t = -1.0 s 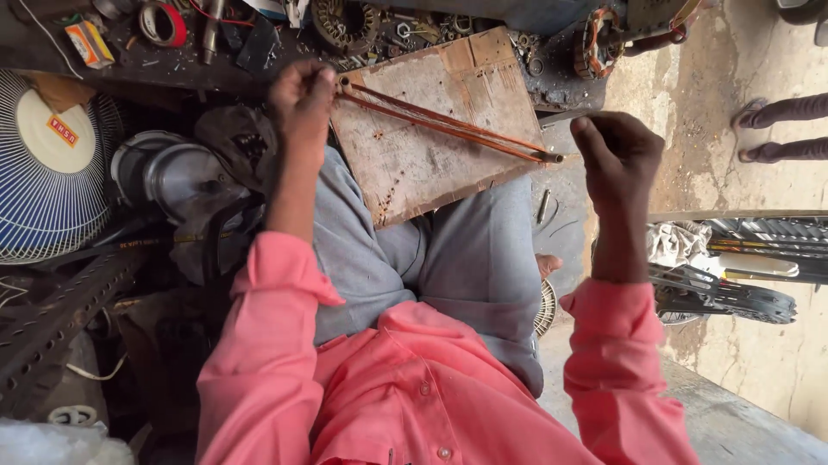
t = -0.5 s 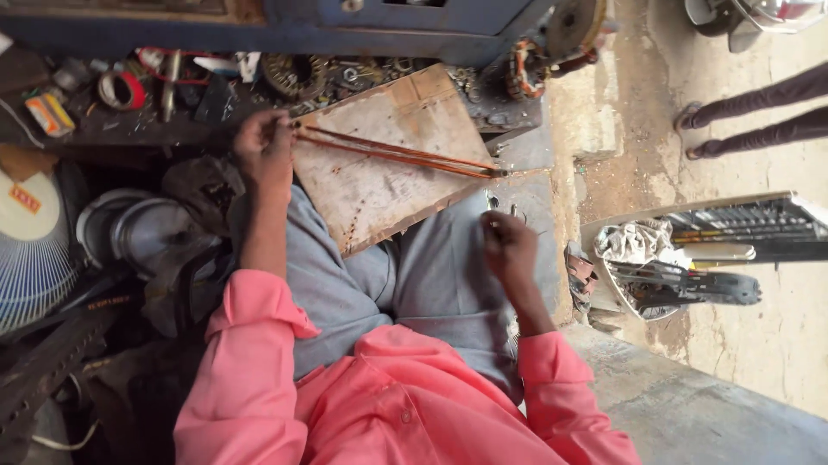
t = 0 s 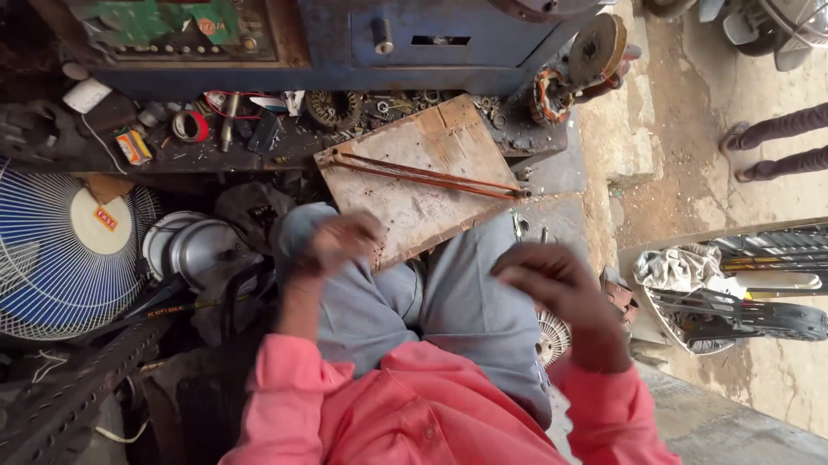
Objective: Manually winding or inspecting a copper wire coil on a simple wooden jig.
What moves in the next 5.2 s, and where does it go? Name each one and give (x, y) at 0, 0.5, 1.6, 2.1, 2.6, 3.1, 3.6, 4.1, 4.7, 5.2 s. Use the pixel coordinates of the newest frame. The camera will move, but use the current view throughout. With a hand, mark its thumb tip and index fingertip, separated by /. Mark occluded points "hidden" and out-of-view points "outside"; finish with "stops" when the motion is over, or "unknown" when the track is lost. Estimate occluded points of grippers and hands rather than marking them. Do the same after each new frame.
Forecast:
left hand: (368, 237)/(377, 233) (326, 141)/(324, 136) (331, 145)/(328, 139) (442, 249)/(462, 239) (328, 139)/(324, 137) (448, 259)/(462, 250) (324, 143)/(318, 139) (440, 246)/(448, 238) (329, 138)/(327, 137) (460, 263)/(468, 254)
right hand: (506, 275)/(498, 272) (557, 184)/(561, 184) (523, 155)/(525, 153) (456, 287)/(450, 274) (539, 160)/(541, 165) (459, 306)/(452, 294) (536, 164)/(538, 167) (468, 301)/(463, 289) (552, 169)/(556, 170) (466, 309)/(460, 297)

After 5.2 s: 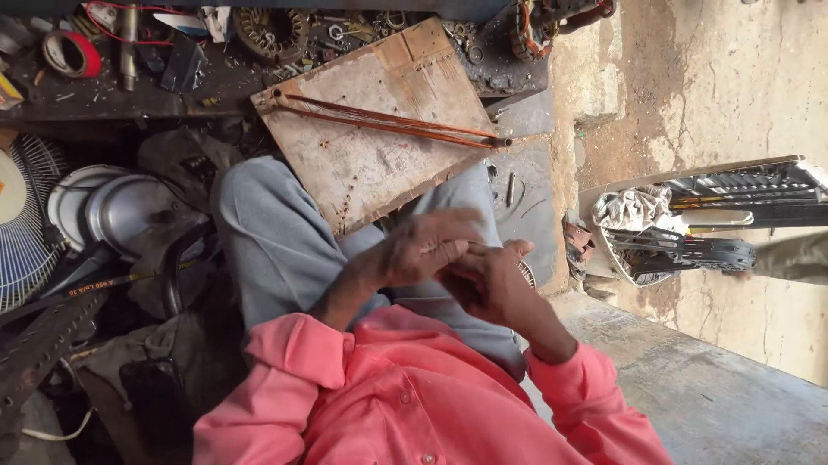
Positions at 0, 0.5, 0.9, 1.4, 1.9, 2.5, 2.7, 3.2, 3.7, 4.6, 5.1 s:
left hand: (442, 227)/(451, 217) (258, 83)/(255, 83) (278, 81)/(276, 75) (391, 241)/(399, 235) (255, 65)/(246, 66) (299, 110)/(302, 115) (432, 237)/(445, 228) (271, 83)/(262, 79) (364, 160)/(369, 148) (274, 82)/(271, 82) (396, 232)/(409, 227)
right hand: (450, 277)/(443, 264) (518, 135)/(516, 131) (524, 128)/(527, 129) (459, 281)/(444, 268) (514, 107)/(516, 102) (500, 253)/(495, 240) (417, 311)/(410, 290) (495, 113)/(497, 111) (460, 240)/(457, 230) (526, 136)/(531, 141) (440, 268)/(431, 262)

